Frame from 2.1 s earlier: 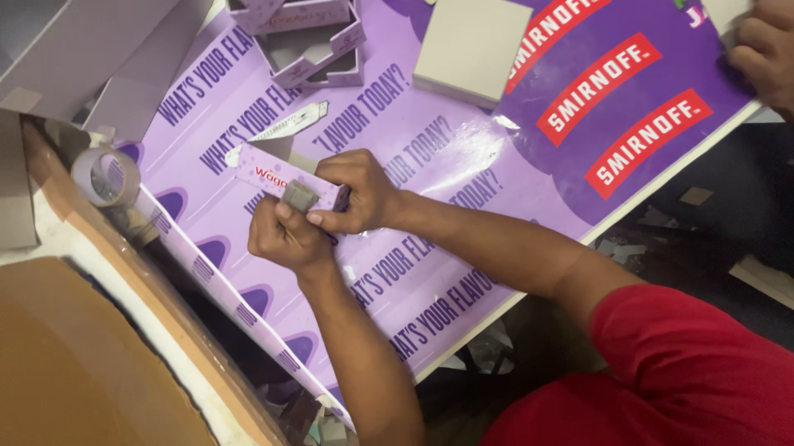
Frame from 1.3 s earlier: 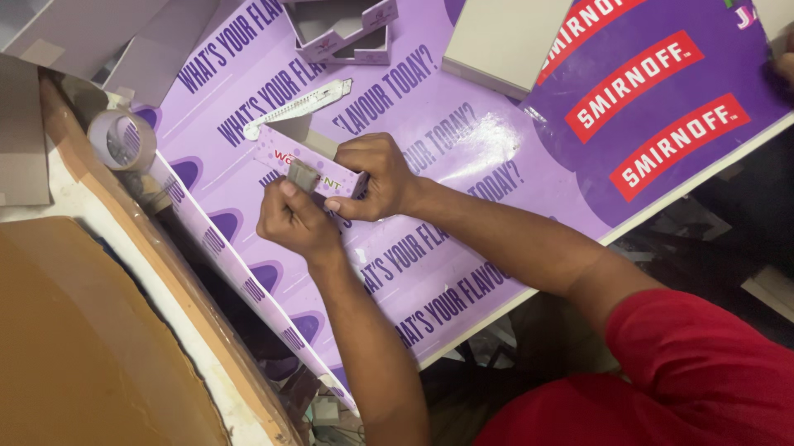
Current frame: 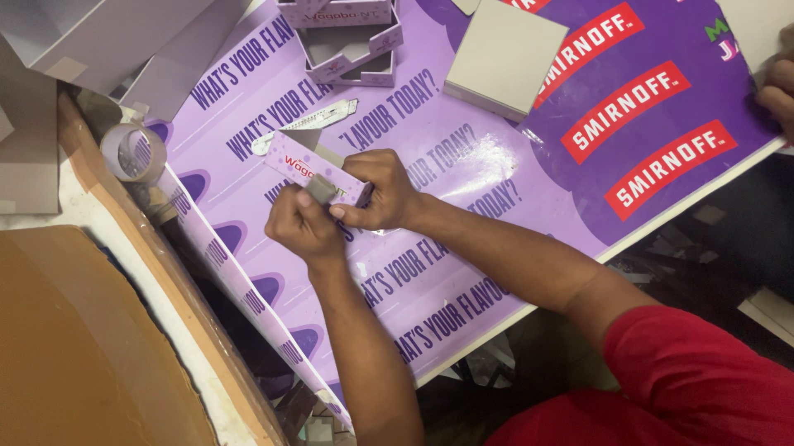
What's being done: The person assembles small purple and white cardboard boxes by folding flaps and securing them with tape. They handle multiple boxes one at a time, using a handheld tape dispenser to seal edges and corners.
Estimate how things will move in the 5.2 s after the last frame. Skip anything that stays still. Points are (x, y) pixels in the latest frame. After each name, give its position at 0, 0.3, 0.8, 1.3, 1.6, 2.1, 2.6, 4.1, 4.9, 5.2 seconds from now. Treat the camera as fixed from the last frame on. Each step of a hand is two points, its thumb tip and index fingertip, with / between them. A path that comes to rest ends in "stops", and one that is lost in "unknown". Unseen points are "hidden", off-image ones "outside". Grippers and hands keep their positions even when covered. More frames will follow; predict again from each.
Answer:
small grey block tool: (321, 190) (299, 184) (323, 193) (318, 192) (302, 185) (307, 187) (310, 186) (325, 189) (307, 181) (327, 189)

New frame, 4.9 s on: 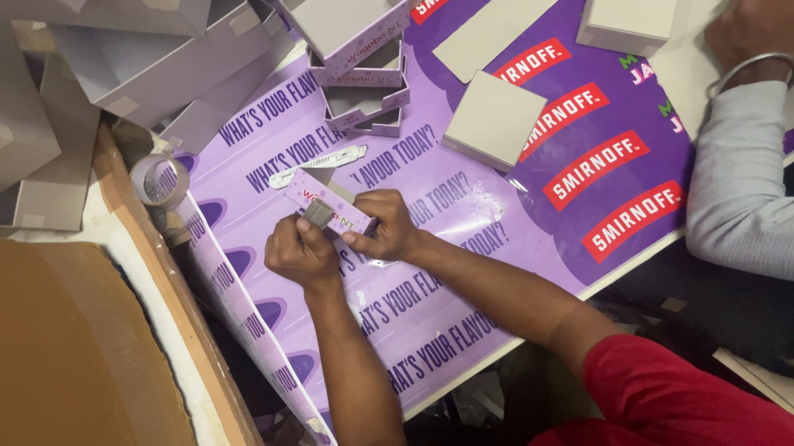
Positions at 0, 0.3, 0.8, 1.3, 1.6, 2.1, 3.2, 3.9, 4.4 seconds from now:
small grey block tool: (319, 213) (336, 221) (318, 211) (321, 212) (327, 216) (330, 214) (335, 221) stops
left hand: (305, 217)/(310, 225) (317, 218)/(319, 223) (303, 214)/(311, 226) (306, 214)/(315, 225) (307, 215)/(314, 223) (313, 216)/(320, 228) stops

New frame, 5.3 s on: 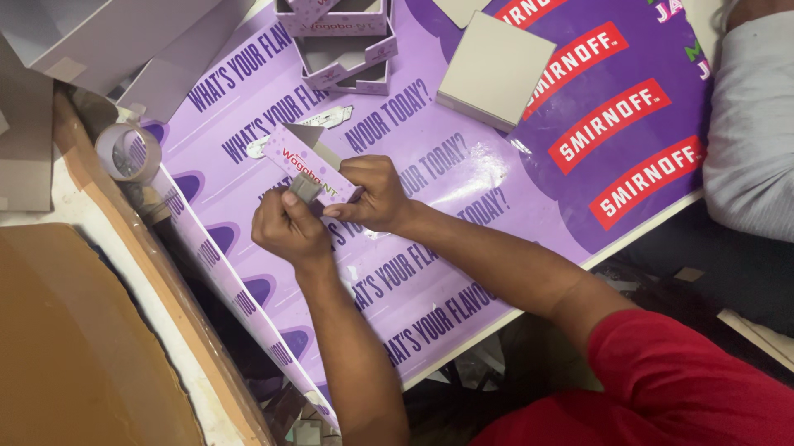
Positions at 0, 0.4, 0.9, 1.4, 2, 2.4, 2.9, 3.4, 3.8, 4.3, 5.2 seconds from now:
small grey block tool: (304, 188) (305, 190) (299, 186) (311, 191) (313, 194) (321, 195) (317, 196) (301, 188) stops

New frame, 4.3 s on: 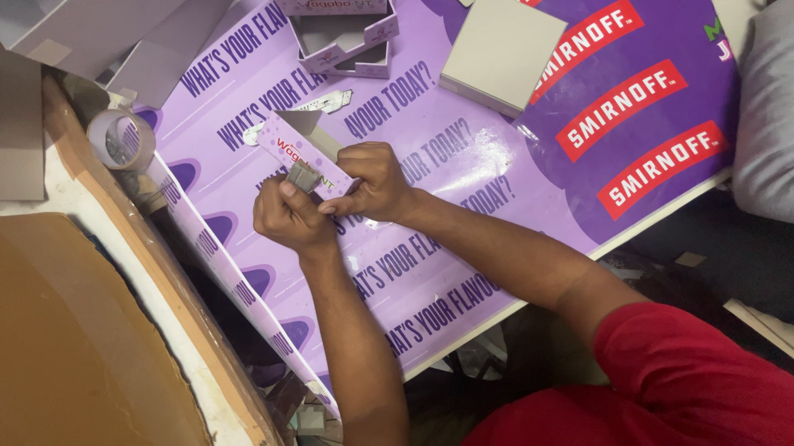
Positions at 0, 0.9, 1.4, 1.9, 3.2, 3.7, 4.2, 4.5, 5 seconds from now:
small grey block tool: (303, 177) (304, 177) (317, 186) (303, 177) stops

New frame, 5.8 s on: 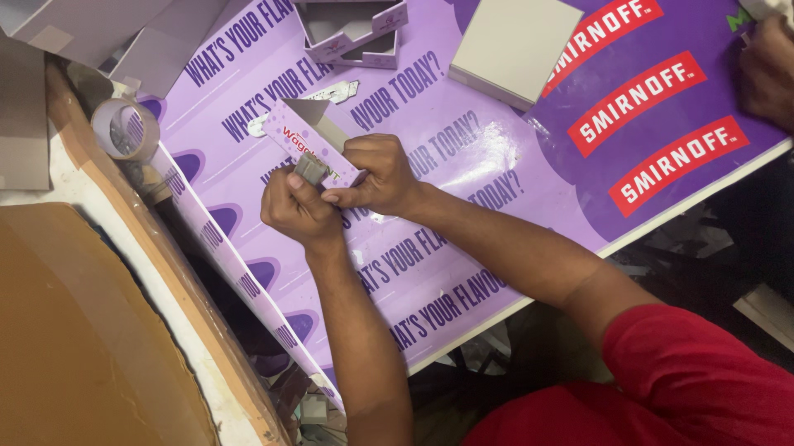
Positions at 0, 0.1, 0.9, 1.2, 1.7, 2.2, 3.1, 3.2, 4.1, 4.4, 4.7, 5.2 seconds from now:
small grey block tool: (310, 168) (310, 169) (319, 176) (318, 178) (324, 183) (314, 176) (316, 175) (315, 175) (322, 181) (314, 175) (324, 184) (307, 172)
left hand: (293, 172)/(308, 181) (292, 172)/(307, 182) (296, 176)/(309, 186) (299, 180)/(312, 186) (306, 181)/(313, 184) (297, 177)/(309, 183) (296, 177)/(310, 183) (296, 177)/(310, 182) (310, 183)/(313, 184) (300, 177)/(307, 183) (309, 184)/(309, 184) (292, 175)/(302, 183)

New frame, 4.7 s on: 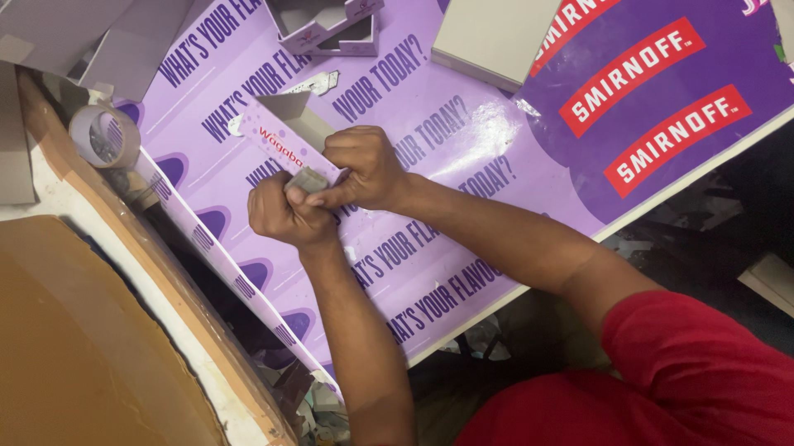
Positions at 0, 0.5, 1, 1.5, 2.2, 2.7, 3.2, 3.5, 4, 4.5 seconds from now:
small grey block tool: (308, 182) (291, 170) (296, 172) (296, 173) (296, 173) (295, 174) (294, 173) (295, 173) (292, 171) (288, 169)
left hand: (290, 184)/(294, 182) (274, 174)/(287, 181) (278, 177)/(293, 179) (279, 178)/(294, 178) (278, 179)/(294, 177) (278, 179)/(293, 177) (277, 180)/(293, 177) (278, 179)/(293, 178) (276, 175)/(292, 181) (272, 172)/(290, 180)

